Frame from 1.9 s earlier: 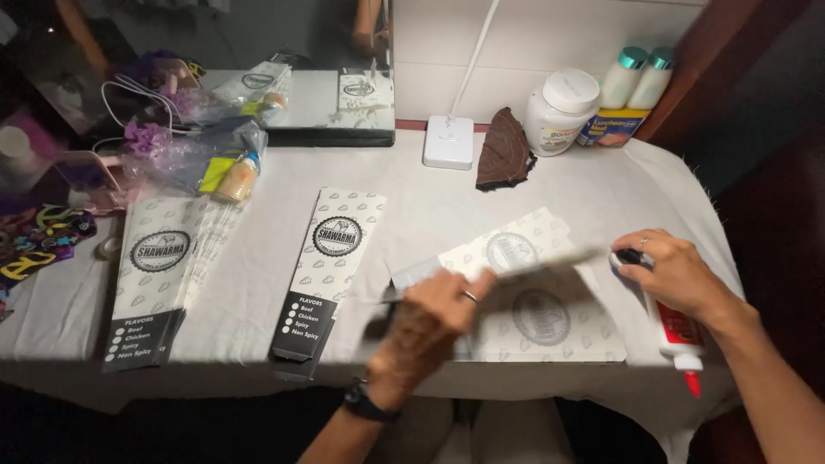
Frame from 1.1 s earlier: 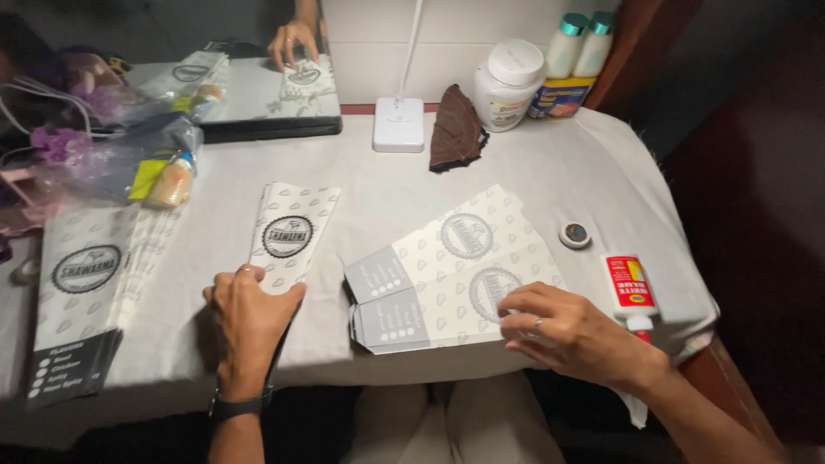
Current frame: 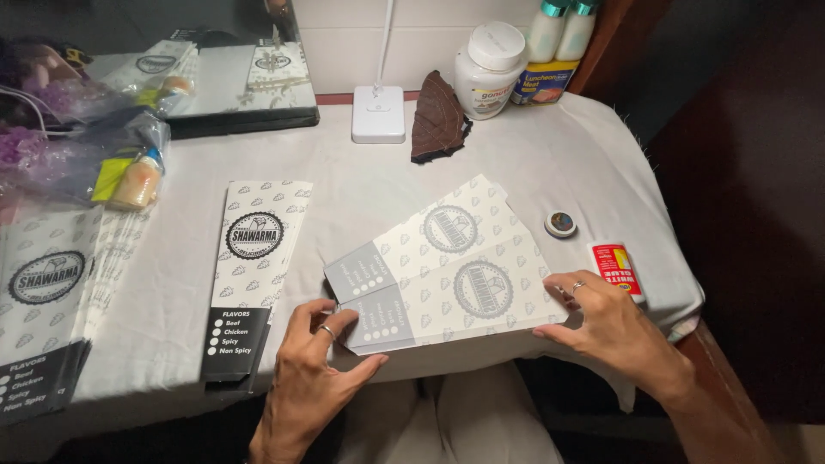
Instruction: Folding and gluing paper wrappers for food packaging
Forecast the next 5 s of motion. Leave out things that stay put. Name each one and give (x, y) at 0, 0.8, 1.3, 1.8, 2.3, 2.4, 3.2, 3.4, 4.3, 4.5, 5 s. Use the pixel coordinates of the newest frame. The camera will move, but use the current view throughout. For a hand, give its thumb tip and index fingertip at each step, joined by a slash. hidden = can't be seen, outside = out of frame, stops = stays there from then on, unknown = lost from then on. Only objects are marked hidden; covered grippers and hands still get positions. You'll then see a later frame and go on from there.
left hand: (378, 356)/(353, 314) (384, 358)/(364, 336) (382, 350)/(364, 327) (387, 344)/(369, 340) (386, 352)/(382, 337) (384, 351)/(382, 336) (384, 340)/(370, 337) (386, 350)/(371, 345) (364, 344)/(360, 345) (363, 338)/(359, 342) (366, 333)/(358, 343)
right hand: (538, 335)/(546, 284) (498, 337)/(503, 318) (456, 336)/(461, 328) (457, 328)/(463, 324) (456, 332)/(467, 329) (457, 332)/(468, 329) (442, 340)/(453, 335) (440, 327)/(451, 326) (424, 332)/(425, 337) (417, 332)/(427, 330) (418, 330)/(431, 329)

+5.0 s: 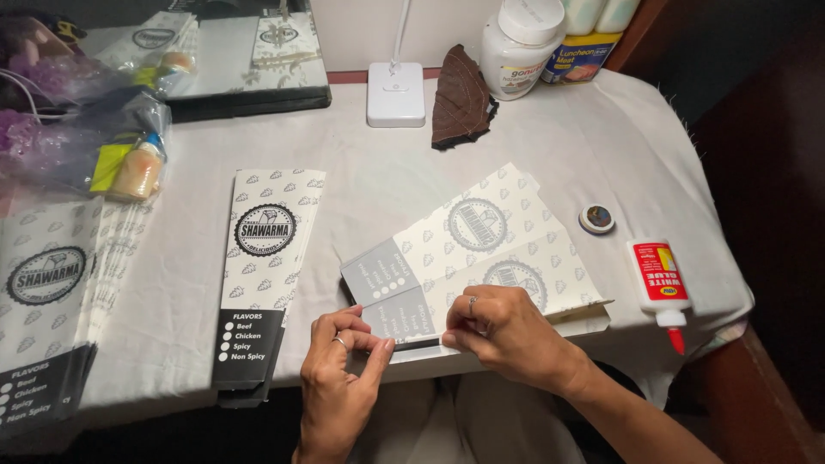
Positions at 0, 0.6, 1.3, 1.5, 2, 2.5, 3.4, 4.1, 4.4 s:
small round white jar with dark lid: (596, 219) (596, 219) (596, 219) (596, 219) (596, 219) (596, 219) (551, 334) (609, 319) (510, 335)
left hand: (388, 339)/(379, 349) (408, 371)/(415, 344) (416, 364)/(468, 336) (400, 353)/(477, 333) (393, 354)/(482, 336) (387, 348)/(478, 332) (399, 355)/(473, 335) (402, 353)/(476, 332) (414, 362)/(439, 337)
right hand: (443, 335)/(458, 334) (471, 331)/(489, 330) (485, 334)/(494, 327) (503, 329)/(519, 327) (510, 331)/(520, 331) (573, 313)/(579, 313) (549, 354)/(547, 336) (591, 334)/(597, 320) (503, 355)/(503, 338)

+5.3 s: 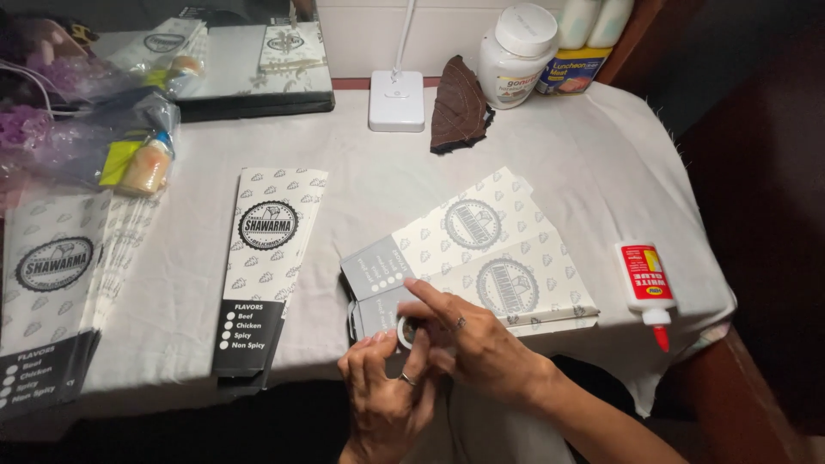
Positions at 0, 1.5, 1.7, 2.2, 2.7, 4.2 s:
small round white jar with dark lid: (411, 331) (383, 347) (366, 332) (309, 318) stops
left hand: (436, 359)/(423, 331) (364, 359)/(390, 351) (370, 363)/(382, 341) (379, 351)/(375, 337) (371, 337)/(375, 349) (467, 347)/(434, 315)
right hand: (419, 346)/(413, 284) (484, 344)/(482, 333) (483, 347)/(483, 333) (476, 350)/(478, 331) (481, 334)/(486, 328) (433, 211)/(432, 204)

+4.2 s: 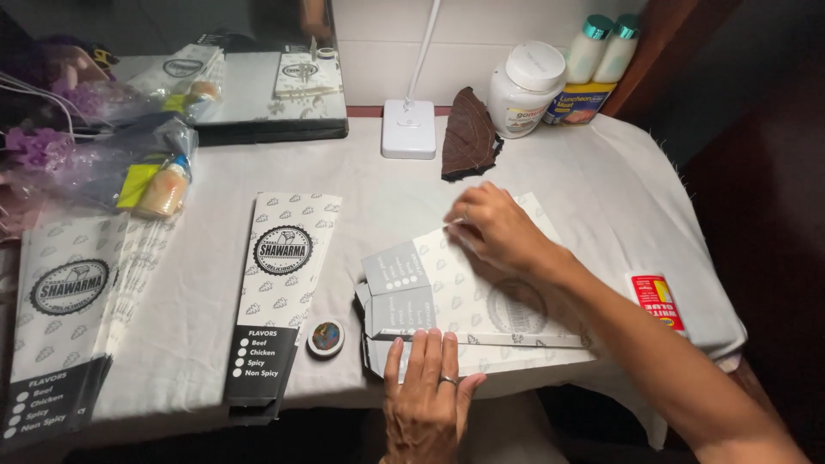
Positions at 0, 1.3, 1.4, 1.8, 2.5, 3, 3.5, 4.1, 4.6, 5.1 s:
printed shawarma paper wrapper: (474, 281) (491, 309) (492, 310) (497, 309) (496, 308) (494, 306) stops
left hand: (485, 371)/(452, 338) (409, 337)/(414, 334) (417, 337)/(418, 324) (416, 338)/(424, 329) (420, 335)/(427, 335) (407, 331)/(432, 329) (413, 328)/(426, 333) (413, 325)/(438, 326) (432, 331)/(445, 323) (434, 332)/(459, 328)
right hand: (449, 233)/(448, 226) (477, 335)/(481, 339) (478, 334)/(480, 337) (492, 343)/(490, 342) (579, 346)/(570, 344) (588, 331)/(584, 347) (579, 348)/(577, 351) (572, 346)/(568, 347) (569, 351)/(563, 349) (577, 353)/(564, 357)

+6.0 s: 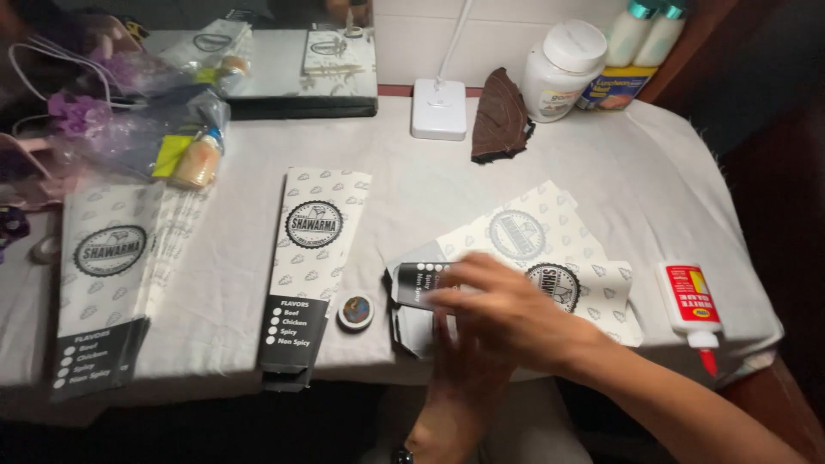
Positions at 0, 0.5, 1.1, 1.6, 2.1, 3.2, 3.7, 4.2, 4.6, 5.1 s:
printed shawarma paper wrapper: (518, 296) (508, 293) (506, 291) (511, 290) (510, 289) (514, 291) (513, 300) (521, 291) (348, 238) (303, 266)
small round white jar with dark lid: (356, 311) (463, 272) (474, 267) (445, 265) (609, 262) (614, 333) (441, 269) (633, 238) (631, 238) (656, 242)
left hand: (495, 334)/(496, 306) (510, 359)/(528, 309) (485, 369)/(519, 319) (488, 374)/(525, 319) (471, 357)/(523, 316) (467, 334)/(515, 309) (484, 329)/(514, 312) (481, 315)/(514, 301) (295, 247)/(300, 225) (338, 293)/(268, 258)
right hand: (457, 312)/(427, 303) (458, 290)/(448, 279) (476, 283)/(459, 266) (448, 283)/(432, 270) (608, 285)/(596, 261) (605, 352)/(594, 325) (436, 285)/(422, 273) (615, 254)/(605, 235) (618, 251)/(619, 231) (561, 342)/(565, 328)

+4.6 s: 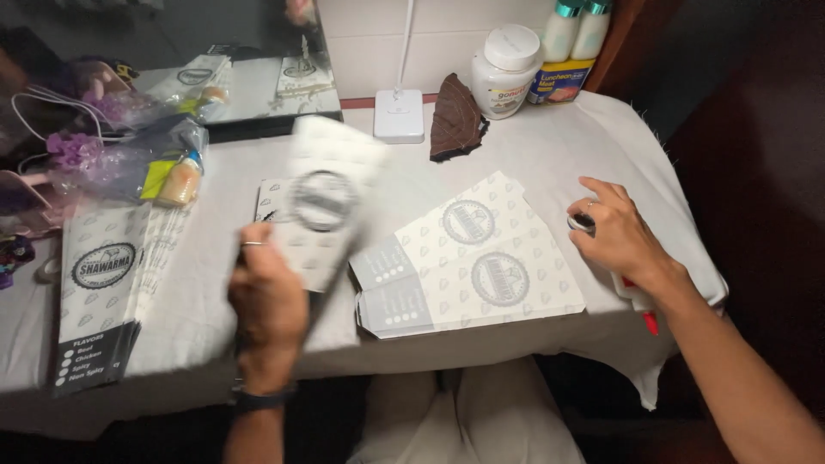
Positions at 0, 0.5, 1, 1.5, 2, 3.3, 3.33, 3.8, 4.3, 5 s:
printed shawarma paper wrapper: (309, 238) (275, 269) (283, 271) stops
left hand: (265, 251)/(268, 231) (311, 292)/(246, 265) (332, 288)/(288, 263) (427, 331)/(414, 318) (424, 332)/(416, 315) (434, 331)/(416, 319) (433, 330)/(416, 319) (434, 333)/(416, 321) (426, 330)/(417, 318) (422, 329)/(417, 317)
right hand: (574, 235)/(574, 216) (508, 317)/(508, 303) (501, 317)/(506, 312) (505, 315)/(504, 310) (505, 316)/(503, 310) (507, 306)/(516, 313) (508, 305)/(517, 312) (512, 307)/(515, 308) (511, 310)/(514, 307) (499, 320)/(507, 309)

